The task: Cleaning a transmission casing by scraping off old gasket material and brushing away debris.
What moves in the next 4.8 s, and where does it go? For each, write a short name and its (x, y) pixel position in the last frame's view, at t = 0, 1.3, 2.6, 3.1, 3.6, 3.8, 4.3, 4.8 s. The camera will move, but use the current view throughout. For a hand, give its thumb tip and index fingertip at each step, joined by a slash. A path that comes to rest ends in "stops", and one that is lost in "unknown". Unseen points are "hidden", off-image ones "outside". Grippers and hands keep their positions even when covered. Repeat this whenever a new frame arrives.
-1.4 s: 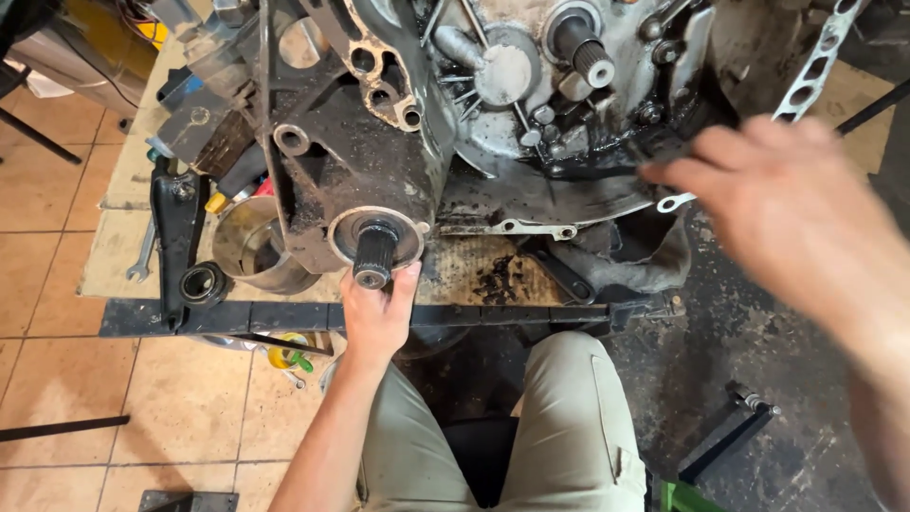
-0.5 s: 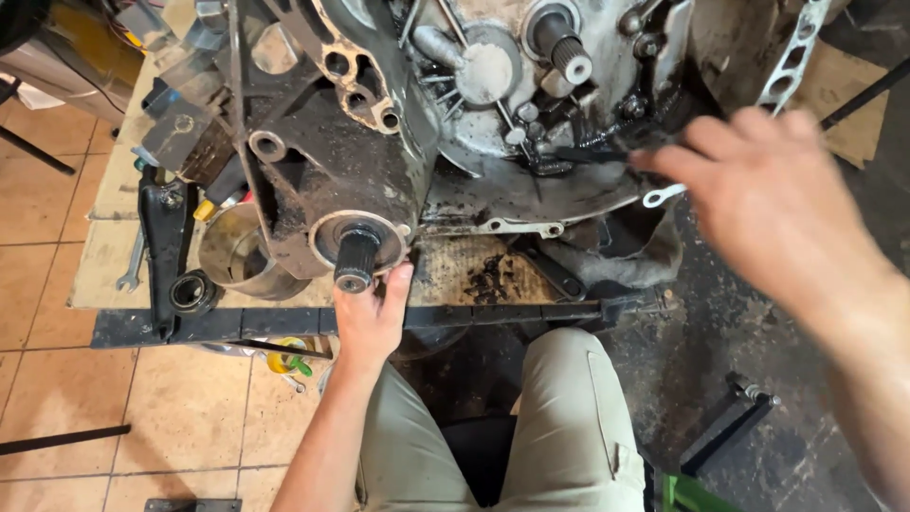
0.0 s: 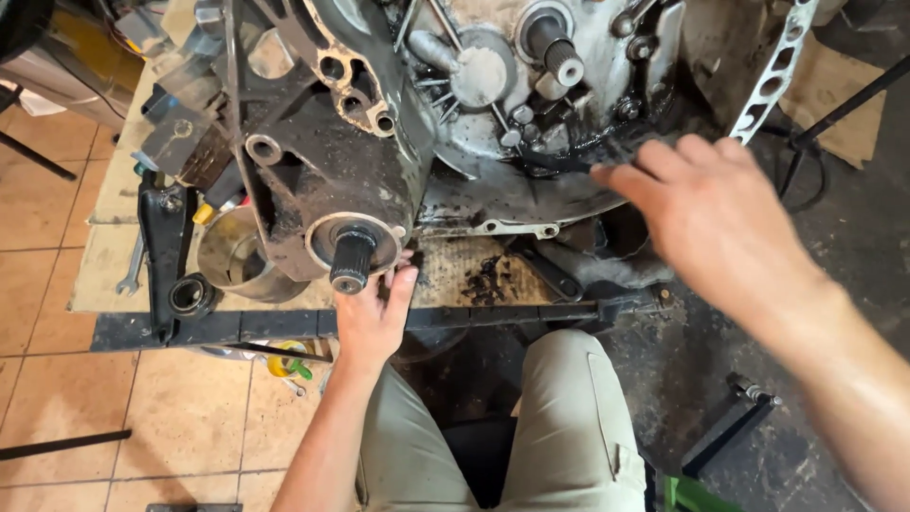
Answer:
black long-handled wire brush: (597, 168) (657, 141) (676, 164) (635, 215) (677, 191) (612, 213) (671, 196) (658, 195)
left hand: (407, 269)/(404, 254) (413, 273)/(406, 268) (416, 277)/(406, 274) (415, 278)/(398, 286) (412, 275)/(401, 282) (414, 276)/(411, 263) (412, 275)/(405, 276) (412, 273)/(411, 264)
right hand: (663, 190)/(607, 168) (697, 173)/(649, 161) (687, 188)/(654, 175) (671, 235)/(640, 219) (691, 219)/(658, 209) (648, 236)/(610, 214) (683, 211)/(649, 194) (680, 212)/(642, 198)

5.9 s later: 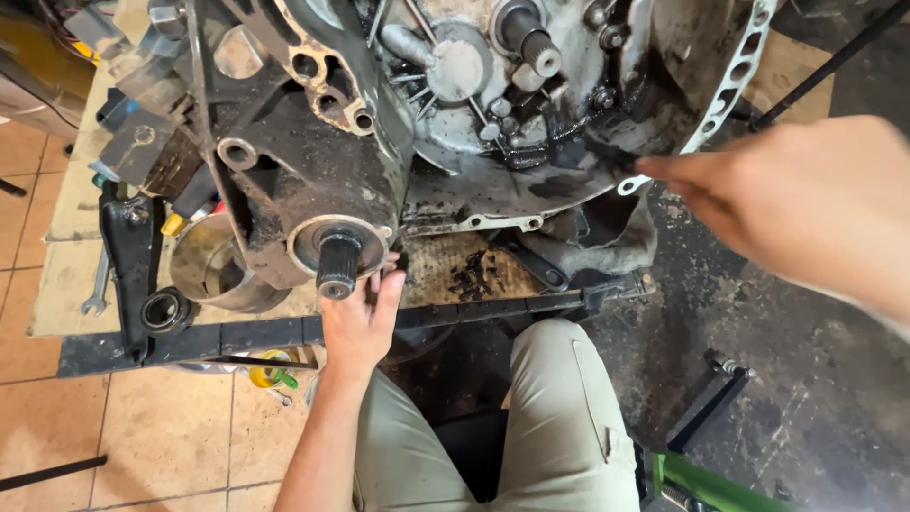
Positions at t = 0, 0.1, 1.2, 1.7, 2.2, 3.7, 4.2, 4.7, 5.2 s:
black long-handled wire brush: (647, 166) (681, 165) (737, 150) (745, 176) (749, 180) (717, 176) (683, 170) (713, 169) (732, 171)
left hand: (396, 274)/(393, 265) (396, 275)/(393, 263) (395, 277)/(391, 265) (395, 280)/(384, 294) (394, 282)/(387, 273) (390, 283)/(391, 262) stops
right hand: (684, 190)/(650, 164) (712, 197)/(669, 171) (764, 180)/(753, 151) (771, 198)/(767, 177) (755, 192)/(747, 191) (710, 211)/(703, 208) (691, 202)/(684, 199) (726, 203)/(709, 202) (741, 186)/(732, 183)

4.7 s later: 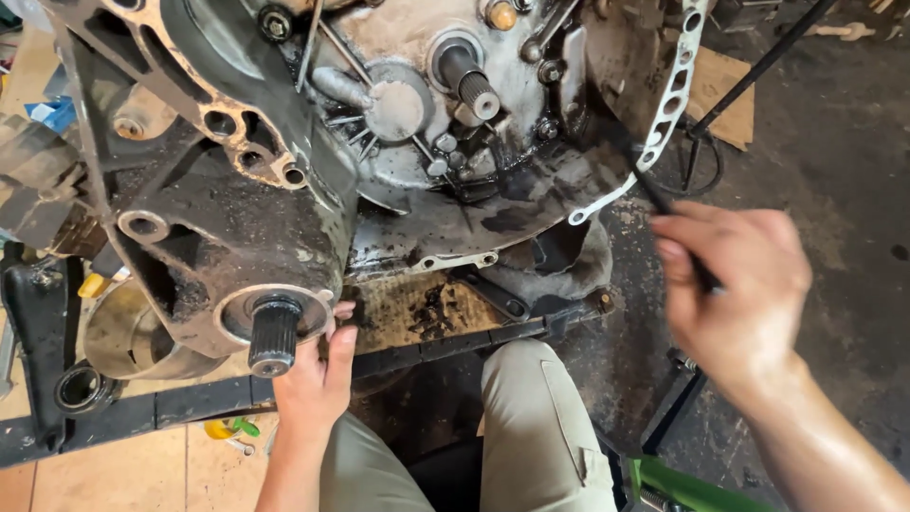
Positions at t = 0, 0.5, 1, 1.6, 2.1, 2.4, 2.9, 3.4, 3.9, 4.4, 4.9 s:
black long-handled wire brush: (657, 199) (675, 202) (675, 211) (668, 219) (652, 215) (678, 200) (610, 191) (635, 166) (636, 173) (604, 185) (684, 181)
right hand: (671, 233)/(656, 232) (684, 218)/(676, 213) (691, 235)/(681, 235) (678, 241)/(665, 239) (671, 229)/(663, 231) (696, 210)/(680, 221) (639, 198)/(628, 205) (646, 177)/(639, 182) (630, 190)/(621, 203) (615, 201)/(612, 217) (713, 178)/(690, 187)

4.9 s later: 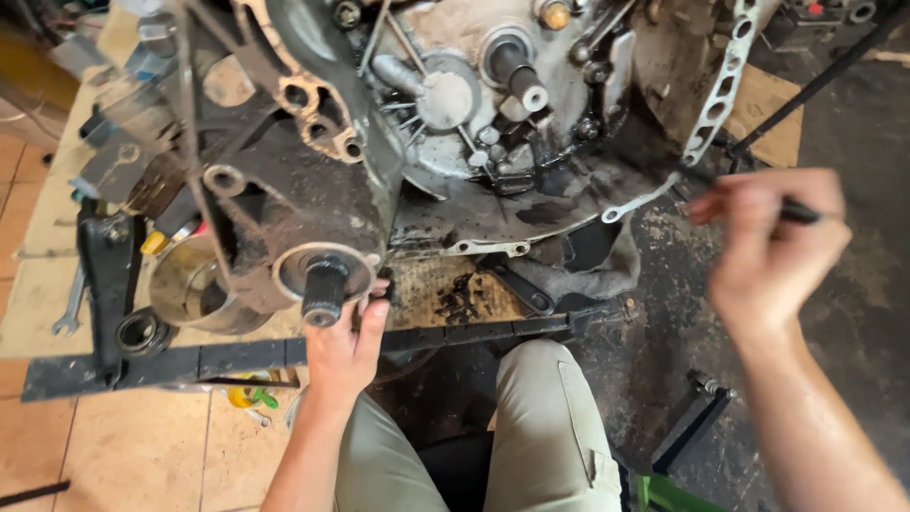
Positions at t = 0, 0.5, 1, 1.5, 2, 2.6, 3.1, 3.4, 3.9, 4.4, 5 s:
black long-handled wire brush: (718, 185) (670, 211) (550, 326) (281, 370) (229, 377) (219, 378) (224, 379) (223, 378) (261, 344) (247, 366) (232, 386)
round metal cup of solvent: (199, 286) (199, 286) (204, 291) (213, 335) (211, 343) (208, 347) (213, 341) (210, 342) (204, 340) (207, 335) (208, 325)
dark-handled paintbrush: hidden hidden (227, 258) (227, 261) (223, 274) (208, 285) (211, 278) (196, 275) (186, 273) stops
left hand: (377, 307)/(378, 292) (276, 307)/(95, 309) (261, 296)/(142, 285) (269, 339)/(153, 334) (265, 342)/(150, 350) (255, 344)/(148, 351) (264, 341)/(152, 347) (258, 341)/(149, 350) (268, 332)/(143, 347) (280, 327)/(150, 338) (277, 323)/(155, 328)
right hand: (748, 183)/(724, 192) (748, 222)/(709, 217) (643, 350)/(608, 318) (334, 407)/(333, 368) (226, 386)/(223, 375) (223, 382)/(215, 378) (229, 383)/(221, 380) (223, 385)/(220, 385) (309, 335)/(285, 338) (279, 367)/(257, 367) (271, 421)/(253, 400)

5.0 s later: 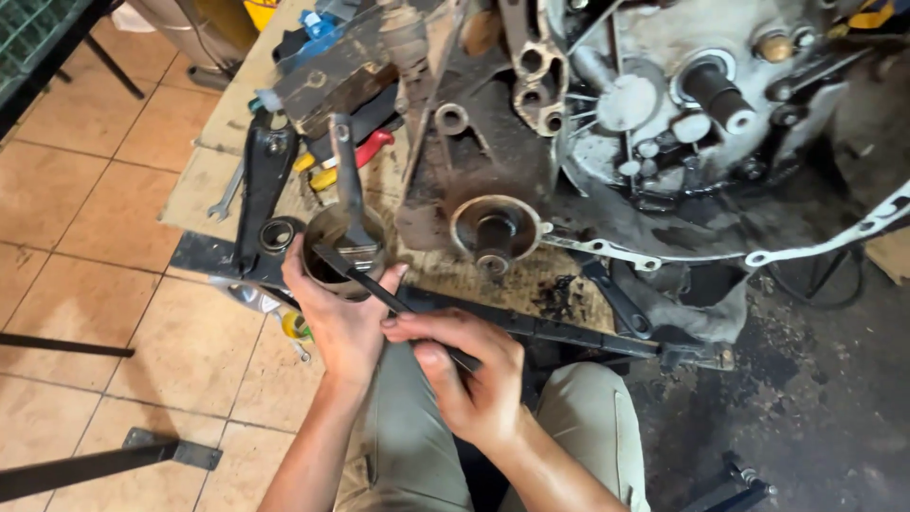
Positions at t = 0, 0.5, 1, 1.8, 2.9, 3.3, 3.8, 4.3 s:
black long-handled wire brush: (395, 306) (710, 171) (684, 138) (661, 123) (660, 112) (690, 115) (673, 131) (686, 112)
round metal cup of solvent: (344, 250) (358, 237) (368, 234) stops
dark-handled paintbrush: (350, 195) (355, 179) (360, 173) stops
left hand: (396, 268)/(298, 239) (405, 261)/(309, 227) (432, 362)/(354, 325) (518, 430)/(523, 427) (517, 430)/(521, 429) stops
right hand: (426, 346)/(403, 324) (723, 222)/(717, 206) (702, 189)/(701, 162) (678, 175)/(685, 127) (685, 161)/(671, 112) (696, 171)/(688, 121) (685, 189)/(680, 137) (689, 174)/(693, 127)

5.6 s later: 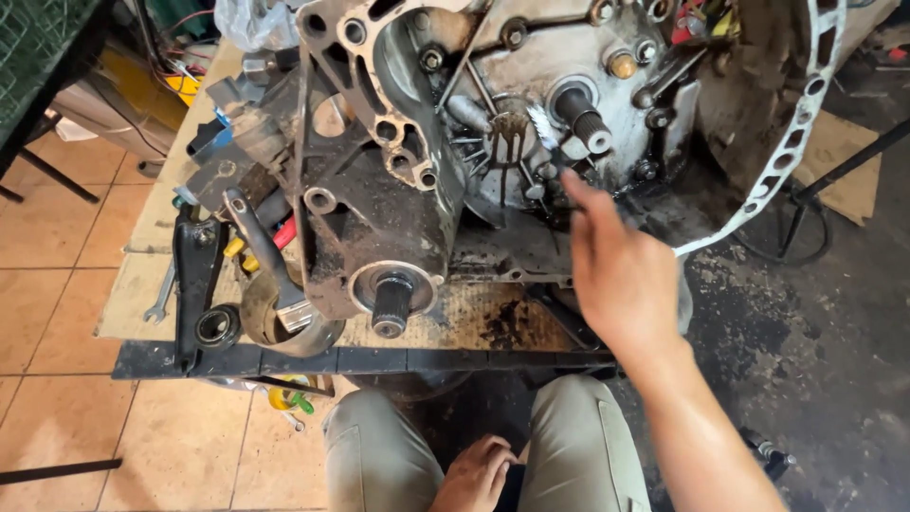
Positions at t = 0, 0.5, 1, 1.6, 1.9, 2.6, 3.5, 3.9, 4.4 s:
black long-handled wire brush: (560, 165) (562, 143) (555, 152) (545, 174) (529, 185) (545, 189) (596, 178) (628, 184) (622, 168)
right hand: (580, 216)/(569, 175) (581, 201)/(569, 162) (593, 198)/(555, 166) (592, 216)/(553, 179) (605, 206)/(547, 180) (600, 224)/(557, 194) (652, 200)/(607, 178) (658, 191)/(641, 175) (675, 186)/(640, 157)

